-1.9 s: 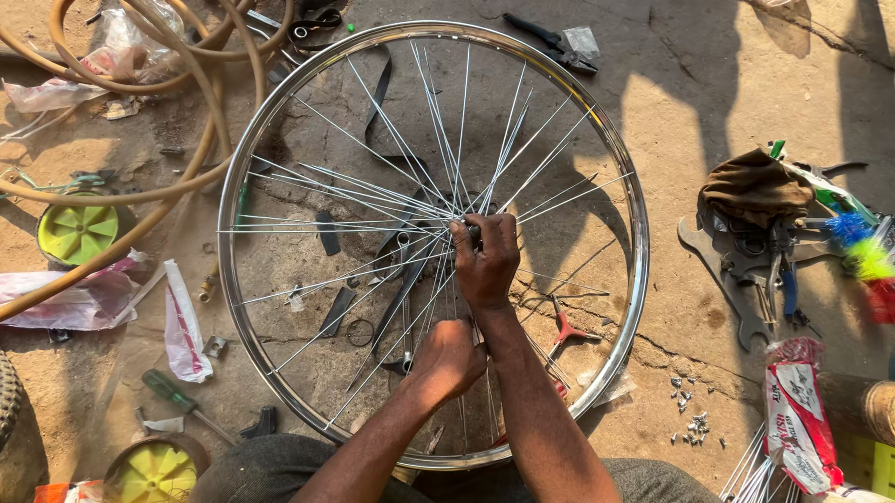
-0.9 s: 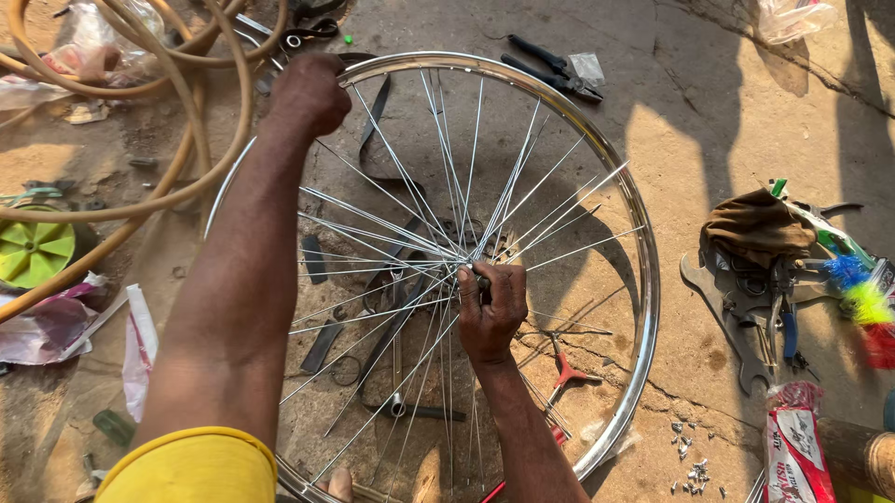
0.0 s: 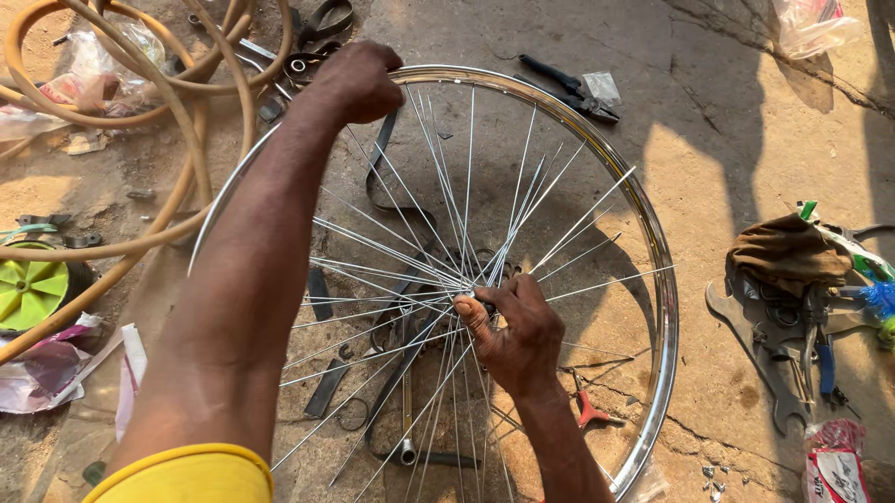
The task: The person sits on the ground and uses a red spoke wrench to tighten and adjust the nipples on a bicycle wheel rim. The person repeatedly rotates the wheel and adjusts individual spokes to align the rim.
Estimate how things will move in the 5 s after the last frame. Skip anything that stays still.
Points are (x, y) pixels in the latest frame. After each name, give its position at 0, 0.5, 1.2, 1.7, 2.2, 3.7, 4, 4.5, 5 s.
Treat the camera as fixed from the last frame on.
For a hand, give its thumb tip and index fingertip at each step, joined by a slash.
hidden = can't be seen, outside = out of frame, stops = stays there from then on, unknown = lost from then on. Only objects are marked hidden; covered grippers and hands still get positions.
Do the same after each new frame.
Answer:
chrome spoked bicycle wheel: (441, 296) (442, 290) (452, 289) (446, 298) (443, 291) (428, 312) (457, 302) (436, 308) (451, 268)
left hand: (378, 92)/(394, 71) (381, 87)/(401, 68) (381, 81)/(391, 79) (377, 94)/(380, 83) (313, 132)/(314, 120) (519, 396)/(501, 383) (511, 415)/(504, 420) (519, 411)/(504, 418) (545, 468)/(529, 482)
right hand: (459, 294)/(477, 293) (430, 139)/(432, 121) (426, 145)/(423, 123) (425, 161)/(419, 135) (410, 148)/(414, 140) (544, 444)/(549, 436) (504, 403)/(505, 388) (519, 486)/(524, 483) (650, 491)/(637, 472)

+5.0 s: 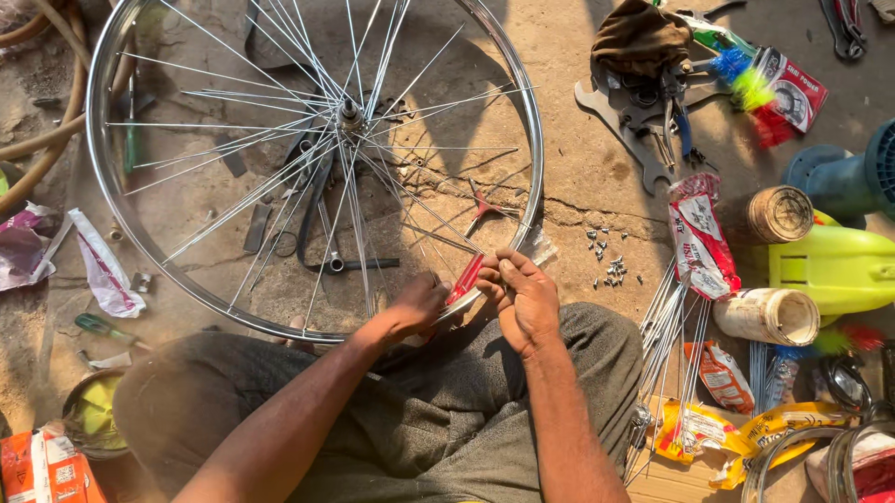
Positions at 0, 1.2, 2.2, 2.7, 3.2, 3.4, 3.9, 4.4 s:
chrome spoked bicycle wheel: (324, 129) (339, 128) stops
left hand: (447, 286)/(440, 303) (469, 270)/(460, 279) (463, 275)/(460, 283) (466, 278)/(461, 281) (463, 277)/(458, 283) (463, 276)/(456, 284) (462, 296)/(458, 289) (472, 294)/(468, 304)
right hand: (508, 264)/(499, 254) (480, 313)/(486, 309) (466, 312)/(478, 308) (465, 311)/(475, 308) (472, 316)/(476, 314) (477, 314)/(477, 308) stops

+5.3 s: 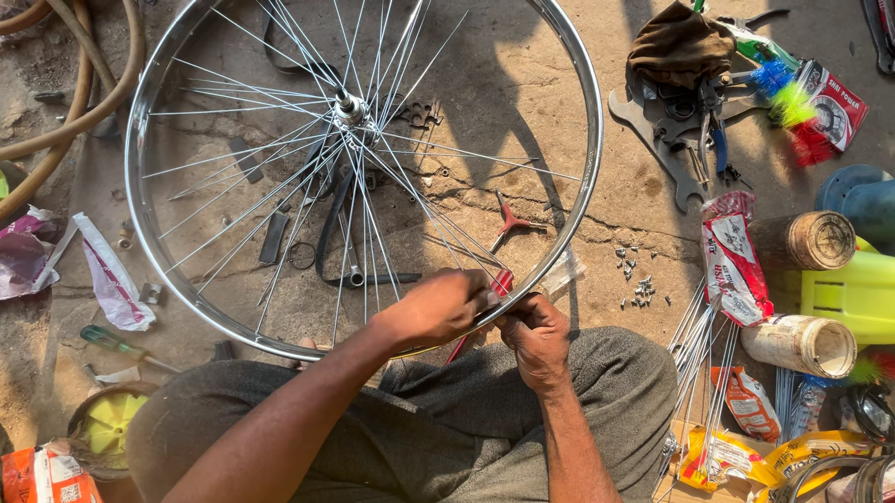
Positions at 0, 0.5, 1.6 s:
left hand: (490, 293)/(477, 304) (486, 256)/(472, 282) (471, 306)/(448, 308)
right hand: (501, 317)/(502, 308) (498, 312)/(499, 304) (539, 283)/(537, 272)

